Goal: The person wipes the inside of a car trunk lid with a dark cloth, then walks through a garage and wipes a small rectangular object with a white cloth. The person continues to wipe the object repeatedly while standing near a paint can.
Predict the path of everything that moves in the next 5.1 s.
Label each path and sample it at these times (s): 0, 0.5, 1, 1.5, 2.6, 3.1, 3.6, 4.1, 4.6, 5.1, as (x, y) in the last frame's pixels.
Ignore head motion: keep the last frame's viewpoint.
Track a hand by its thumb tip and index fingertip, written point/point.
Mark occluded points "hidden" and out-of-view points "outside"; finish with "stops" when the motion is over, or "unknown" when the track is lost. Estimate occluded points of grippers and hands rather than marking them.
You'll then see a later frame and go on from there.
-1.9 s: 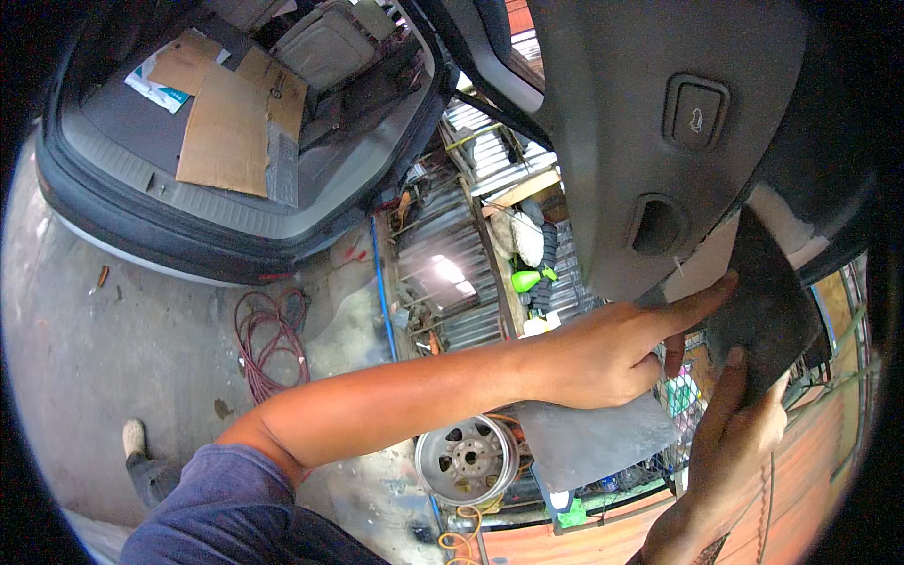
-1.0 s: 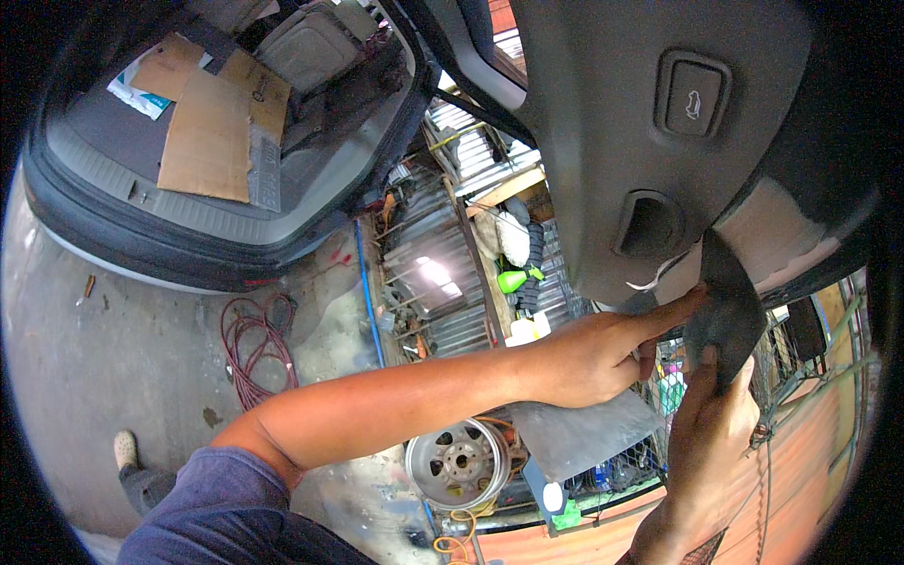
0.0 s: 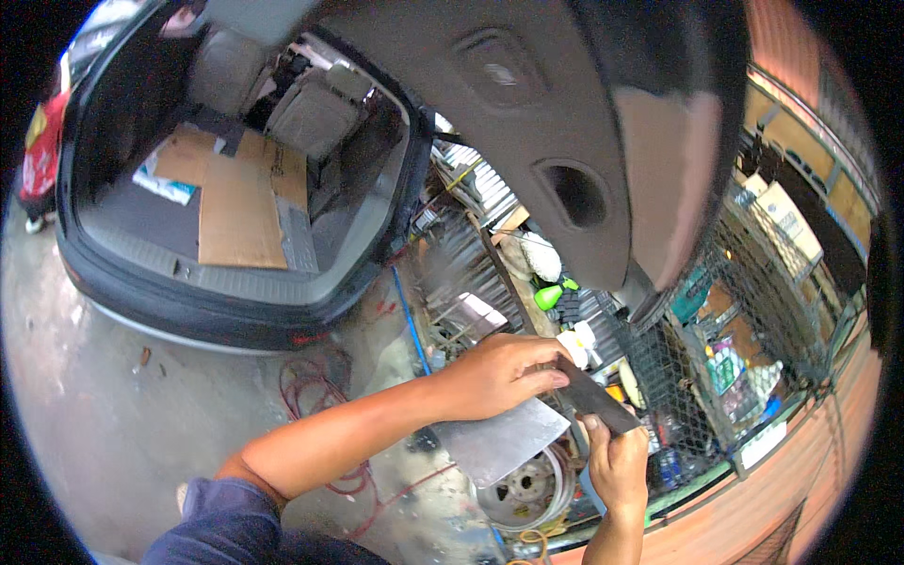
dark metal scraper sheet: (593, 395) (543, 394) (551, 318) (576, 270) (594, 274) (595, 269) (595, 262) (595, 254) (593, 241) (591, 224)
silver metal scraper sheet: (501, 435) (476, 426) (478, 370) (507, 334) (516, 319) (515, 316) (510, 312) (506, 307) (496, 302) (481, 293)
left hand: (559, 384)/(570, 371) (510, 379)/(526, 369) (522, 311)/(536, 258) (534, 256)/(541, 226) (543, 254)/(540, 234) (541, 249)/(537, 229) (537, 239)/(533, 217) (536, 229)/(527, 208) (523, 218)/(513, 192) (510, 196)/(497, 164)
right hand: (586, 420)/(596, 410) (544, 408)/(548, 382) (564, 338)/(569, 324) (569, 293)/(568, 284) (597, 289)/(595, 284) (596, 287)/(595, 280) (597, 281)/(597, 272) (597, 273)/(596, 266) (594, 267)/(595, 257) (594, 253)/(592, 248)

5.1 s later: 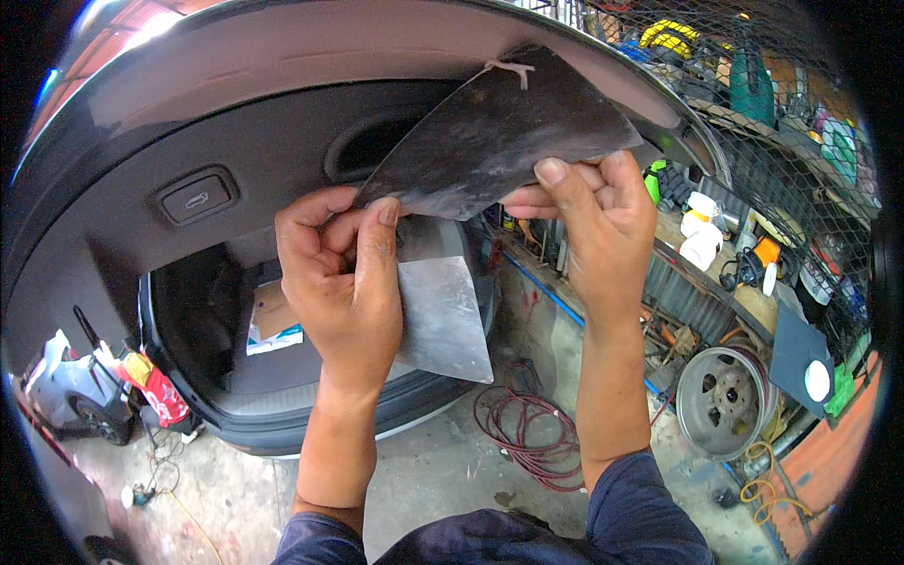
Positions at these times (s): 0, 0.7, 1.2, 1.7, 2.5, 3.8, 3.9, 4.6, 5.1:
dark metal scraper sheet: (503, 138) (424, 139) (363, 151) (312, 170) (524, 256) (551, 395) (555, 396) (570, 404) (546, 385)
silver metal scraper sheet: (438, 318) (372, 345) (332, 368) (301, 390) (380, 419) (392, 417) (397, 398) (442, 339) (398, 368)
left hand: (383, 208)/(344, 198) (307, 234)/(267, 221) (260, 258)/(222, 251) (224, 275)/(195, 269) (319, 276)/(205, 184) (266, 300)/(187, 213) (272, 268)/(187, 188) (359, 221)/(293, 145) (282, 254)/(116, 107)
right hand: (544, 162)/(548, 155) (479, 171)/(482, 147) (422, 191)/(426, 163) (366, 212)/(374, 177) (561, 278)/(569, 235) (578, 394)/(571, 385) (581, 396)/(575, 387) (594, 401)/(588, 394) (575, 386)/(567, 378)

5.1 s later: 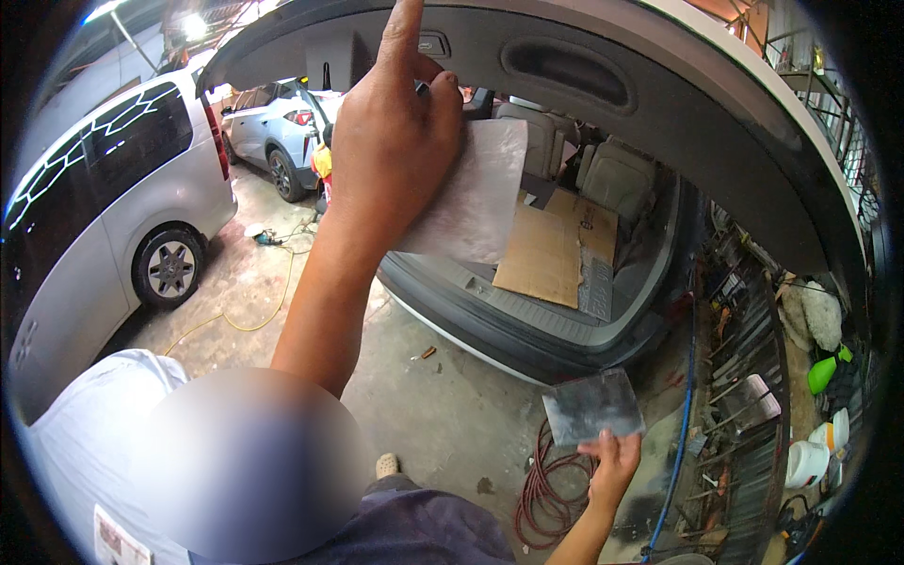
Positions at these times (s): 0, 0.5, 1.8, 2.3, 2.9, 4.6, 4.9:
dark metal scraper sheet: (593, 407) (570, 127) (503, 54) (508, 58) (508, 61) (486, 350) (499, 485)
silver metal scraper sheet: (469, 194) (413, 193) (407, 173) (409, 173) (410, 177) (432, 201) (490, 169)
left hand: (445, 81)/outside (426, 82)/(416, 10) (422, 83)/(428, 18) (426, 80)/(433, 16) (424, 85)/(437, 24) (439, 88)/(418, 15) (488, 72)/(450, 1)
right hand: (608, 432)/(612, 422) (592, 184)/(599, 165) (541, 102)/(554, 82) (550, 113)/(565, 92) (543, 118)/(560, 97) (500, 347)/(511, 345) (497, 477)/(501, 470)

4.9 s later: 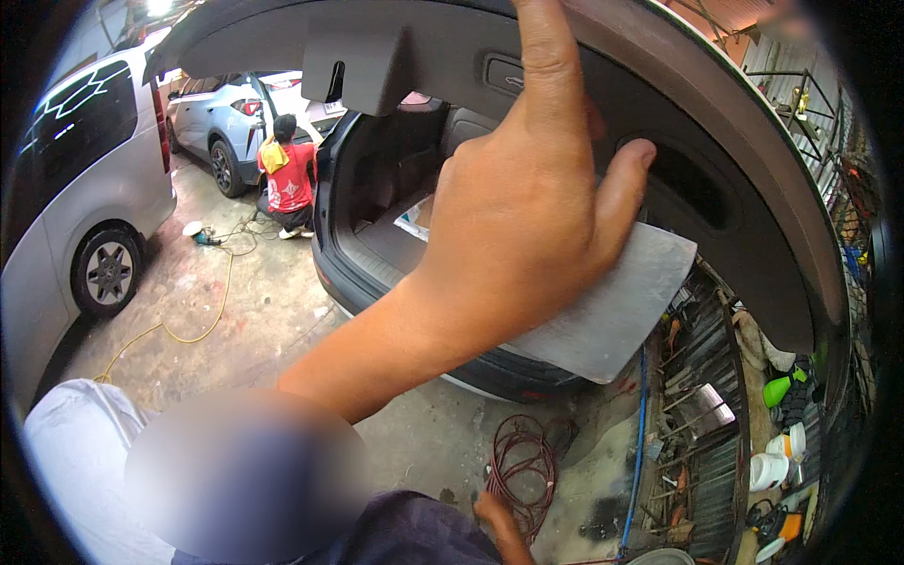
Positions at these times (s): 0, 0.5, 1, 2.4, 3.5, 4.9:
dark metal scraper sheet: (480, 508) hidden hidden (740, 261) (652, 194) (515, 488)
silver metal scraper sheet: (610, 304) (591, 480) (503, 225) (593, 341) (500, 322) (675, 494)
left hand: (615, 161)/(602, 44) (666, 406)/(725, 361) (523, 116)/(647, 61) (633, 228)/(734, 201) (533, 192)/(599, 115) (735, 419)/(740, 409)
right hand: (478, 501)/(480, 493) (483, 524)/(486, 519) (490, 522)/(494, 518) (733, 307)/(751, 279) (659, 258)/(670, 231) (535, 487)/(541, 476)

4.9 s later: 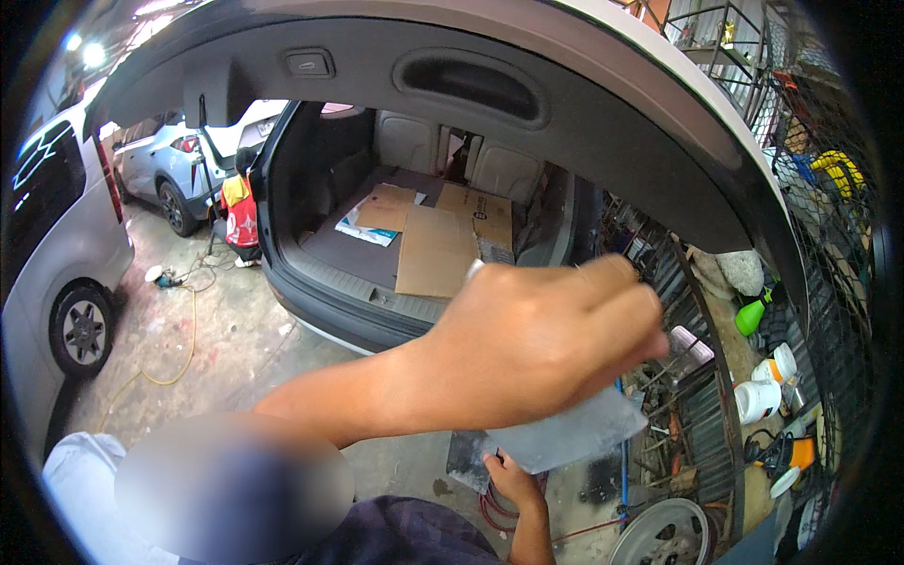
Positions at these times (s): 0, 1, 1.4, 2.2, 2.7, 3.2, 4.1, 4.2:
dark metal scraper sheet: (470, 459) (465, 478) (473, 457) (248, 408) (140, 412) (118, 375) (178, 360) (180, 362)
silver metal scraper sheet: (565, 427) (600, 334) (409, 455) (249, 490) hidden hidden hidden hidden
left hand: (633, 326)/(626, 308) (608, 202)/(592, 136) (455, 408)/(461, 365) (239, 427)/(245, 437) (156, 418)/(171, 425) (133, 402)/(144, 413) (168, 381)/(176, 401) (173, 379)/(179, 398)
right hand: (490, 455)/(496, 443) (478, 477)/(489, 476) (491, 458)/(495, 456) (538, 367)/(618, 248) (168, 242)/(305, 176) (141, 118)/(229, 70) (530, 92)/(647, 152) (470, 88)/(604, 145)

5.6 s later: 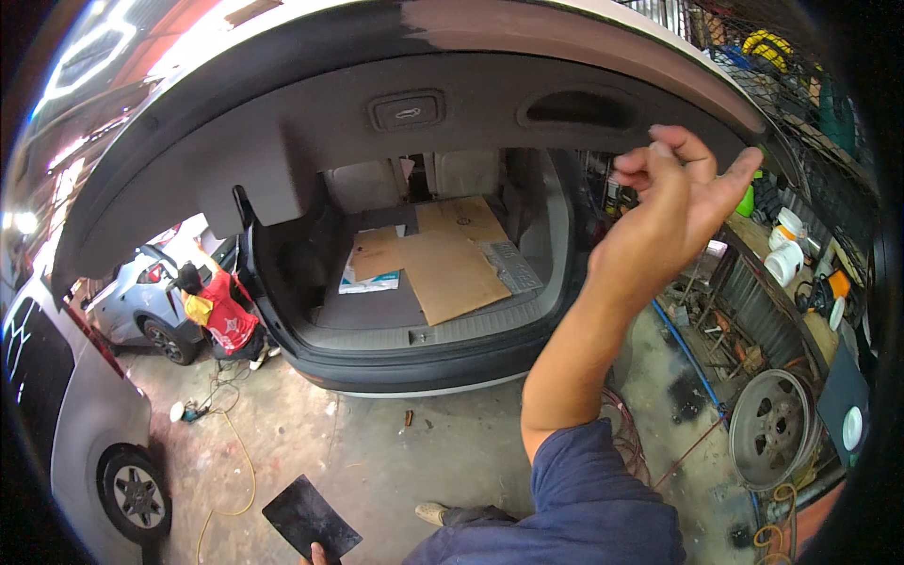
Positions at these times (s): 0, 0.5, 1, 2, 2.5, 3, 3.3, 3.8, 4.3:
dark metal scraper sheet: (311, 520) (332, 509) (336, 524) (423, 441) (440, 473) (456, 491) (530, 474) (805, 262) (811, 163)
silver metal scraper sheet: hidden hidden hidden (419, 513) (423, 543) (428, 554) (463, 545) (557, 502) (482, 510)
left hand: (314, 542)/(329, 554) (334, 534)/(348, 544) (340, 546)/(356, 555) (415, 464)/(423, 470) (427, 493)/(436, 498) (445, 510)/(450, 515) (503, 503)/(512, 499) (597, 456)/(608, 448) (503, 472)/(511, 475)
right hand: (663, 148)/(743, 150) (646, 110)/(711, 85) (477, 118)/(543, 10) (741, 182)/(730, 103) (797, 169)/(762, 86) (809, 150)/(804, 109) (567, 479)/(602, 397) (786, 294)/(795, 262) (810, 185)/(804, 118)

